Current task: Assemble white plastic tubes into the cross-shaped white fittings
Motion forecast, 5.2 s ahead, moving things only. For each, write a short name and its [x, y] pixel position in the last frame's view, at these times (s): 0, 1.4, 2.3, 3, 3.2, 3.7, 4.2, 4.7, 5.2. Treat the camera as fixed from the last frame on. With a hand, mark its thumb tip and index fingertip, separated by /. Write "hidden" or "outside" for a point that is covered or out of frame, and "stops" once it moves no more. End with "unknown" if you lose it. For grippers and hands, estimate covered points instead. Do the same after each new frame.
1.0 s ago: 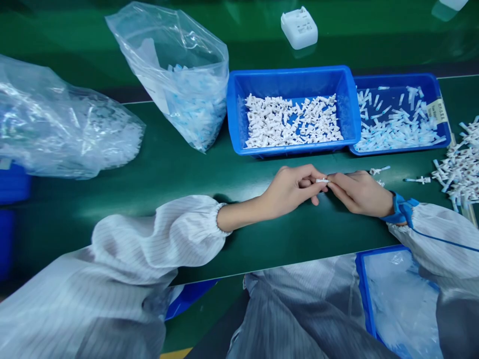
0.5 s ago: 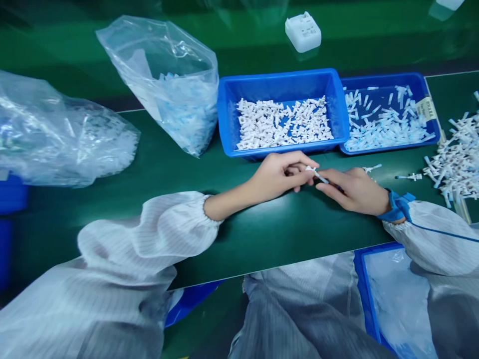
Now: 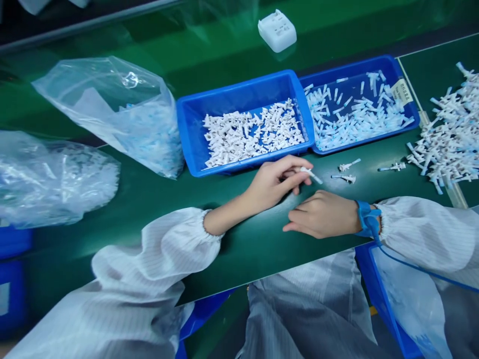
white cross-shaped fitting: [305, 172] [361, 157] stops
small translucent plastic tube: [317, 178] [348, 157] stops
white cross-shaped fitting: hidden hidden [277, 156] [277, 182] [283, 192] [286, 189] [282, 189] stops
small translucent plastic tube: hidden hidden hidden hidden hidden hidden hidden [296, 177] [293, 186]
left hand: [312, 176]/[314, 168] [268, 143]/[264, 135] [288, 155]/[272, 164] [276, 183]/[284, 176] [278, 191]/[287, 188] [288, 192]/[293, 185] [287, 194]/[288, 191] stops
right hand: [283, 230]/[300, 220] [295, 211]/[287, 208] [293, 181]/[285, 180] [289, 188]/[291, 194] [286, 197]/[292, 199] [288, 188]/[295, 194] [292, 187]/[290, 188] [292, 183]/[286, 183] [293, 184]/[295, 186]

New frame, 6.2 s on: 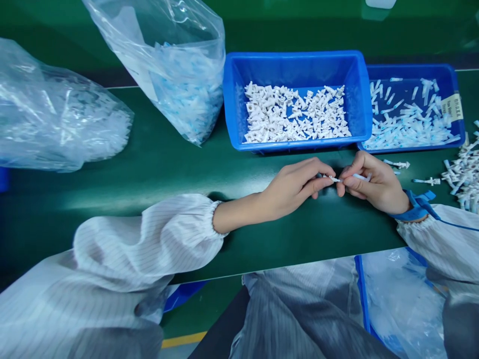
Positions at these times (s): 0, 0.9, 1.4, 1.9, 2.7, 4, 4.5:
small translucent plastic tube: [341, 181] [341, 179] [339, 182] [339, 185] [338, 180] [334, 171] [339, 167]
right hand: [343, 179]/[347, 180] [343, 177]/[349, 176] [338, 182]/[345, 181] [336, 185]/[344, 184] [335, 181]/[343, 181] [326, 169]/[338, 169] [336, 171]/[329, 174]

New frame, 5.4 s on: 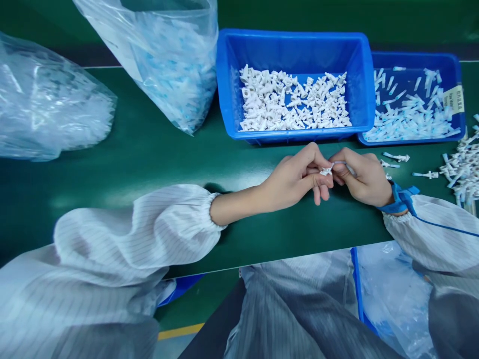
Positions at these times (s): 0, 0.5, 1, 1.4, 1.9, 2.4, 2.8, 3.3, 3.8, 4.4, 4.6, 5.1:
white cross-shaped fitting: [326, 171] [335, 164] [369, 160] stops
small translucent plastic tube: [337, 164] [346, 158] [372, 152] stops
white cross-shaped fitting: hidden hidden hidden hidden hidden hidden [338, 124] [330, 169] [327, 165] stops
small translucent plastic tube: hidden hidden hidden hidden hidden hidden hidden [343, 181] [335, 167] [334, 165] [341, 162] [338, 167]
left hand: [340, 178]/[324, 169] [347, 171]/[338, 169] [348, 169]/[358, 158] [300, 106]/[300, 106] [305, 102]/[303, 108] [299, 102]/[301, 104] [332, 128]/[354, 109] [328, 180]/[326, 184] [333, 174]/[321, 168] [334, 181]/[328, 172] [331, 173]/[329, 168] [331, 172]/[334, 167]
right hand: [332, 164]/[329, 176] [369, 149]/[340, 144] [334, 203]/[328, 210] [320, 204]/[313, 207] [324, 184]/[314, 193] [324, 181]/[319, 189] [337, 185]/[345, 179] [350, 181]/[354, 183] [339, 168]/[337, 164] [335, 165]/[330, 165] [340, 162]/[336, 163] [337, 164]/[335, 165]

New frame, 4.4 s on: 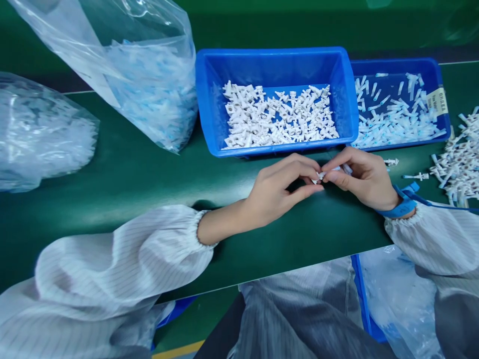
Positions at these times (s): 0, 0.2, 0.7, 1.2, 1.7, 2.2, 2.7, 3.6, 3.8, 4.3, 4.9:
white cross-shaped fitting: [317, 178] [316, 176] [317, 176] [316, 176] [316, 178] [316, 175] [316, 168] [371, 155] stops
small translucent plastic tube: [324, 175] [331, 172] [328, 177] [328, 176] [329, 176] [331, 172] [335, 164] [376, 170] [376, 170] hidden hidden
small translucent plastic tube: hidden hidden hidden hidden hidden hidden hidden [314, 190] [321, 181] [347, 242] [347, 242]
left hand: [324, 192]/[318, 183] [320, 184]/[318, 179] [320, 183]/[323, 178] [321, 183]/[321, 178] [320, 184]/[319, 181] [321, 184]/[317, 181] [323, 178]/[319, 171] [299, 128]/[301, 122] [295, 125]/[292, 128] [280, 105]/[288, 106] [306, 126]/[311, 124]
right hand: [323, 177]/[320, 175] [328, 173]/[325, 173] [325, 175]/[325, 175] [325, 175]/[325, 177] [323, 176]/[323, 178] [317, 172]/[319, 175] [324, 174]/[323, 173] [311, 199]/[300, 202] [318, 192]/[300, 189] [335, 167]/[314, 158] [338, 170]/[326, 184]

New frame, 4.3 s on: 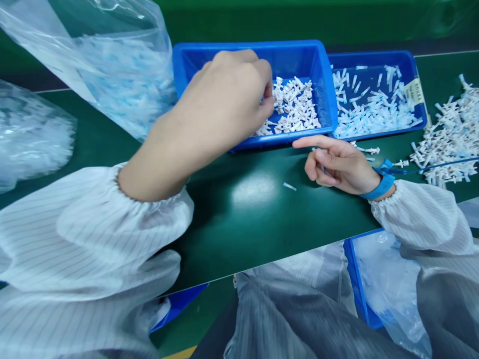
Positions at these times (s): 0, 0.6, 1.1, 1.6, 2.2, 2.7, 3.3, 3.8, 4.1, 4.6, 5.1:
white cross-shaped fitting: hidden [294, 110] [295, 99] [311, 162] [300, 173] [299, 173] [298, 174] [298, 177] [297, 176] stops
left hand: [261, 97]/[270, 99] [286, 116]/[290, 115] [294, 109]/[296, 96] [328, 171]/[311, 165] [304, 182]/[310, 173] [303, 180]/[307, 173] [304, 181]/[307, 173] [298, 180]/[304, 178] [296, 177]/[301, 179] stops
right hand: [313, 154]/[296, 148] [315, 156]/[308, 172] [312, 167]/[302, 183] [316, 167]/[307, 183] [303, 173]/[310, 189] [307, 173]/[307, 184] [304, 173]/[307, 181] [304, 174]/[311, 185] [303, 173]/[310, 186] [305, 171]/[307, 181] [314, 170]/[308, 180]

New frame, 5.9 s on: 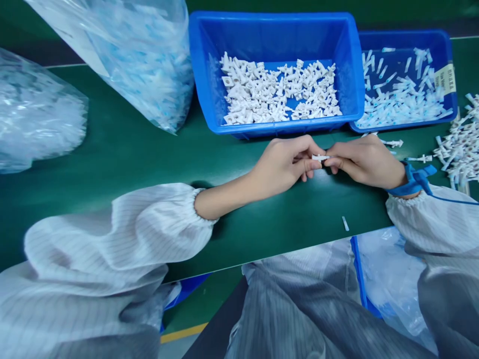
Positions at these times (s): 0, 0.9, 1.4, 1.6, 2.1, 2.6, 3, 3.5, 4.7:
white cross-shaped fitting: [318, 159] [320, 159] [319, 155] [327, 156] [355, 156] [354, 156] [354, 156] [354, 156] hidden
small translucent plastic tube: [329, 158] [329, 160] [329, 153] [343, 151] [365, 152] stops
left hand: [326, 164]/[323, 164] [321, 166]/[324, 165] [324, 162]/[325, 160] [333, 164]/[331, 159] [359, 163]/[352, 154] [383, 126]/[355, 135] [305, 90]/[308, 89] [302, 91]/[322, 79] [332, 188]/[327, 186]
right hand: [324, 163]/[331, 173] [329, 161]/[329, 169] [325, 157]/[327, 165] [342, 155]/[343, 159] [339, 229]/[355, 225] [344, 222]/[351, 228] [338, 220]/[348, 224] [323, 224]/[333, 213] [322, 196]/[323, 188]

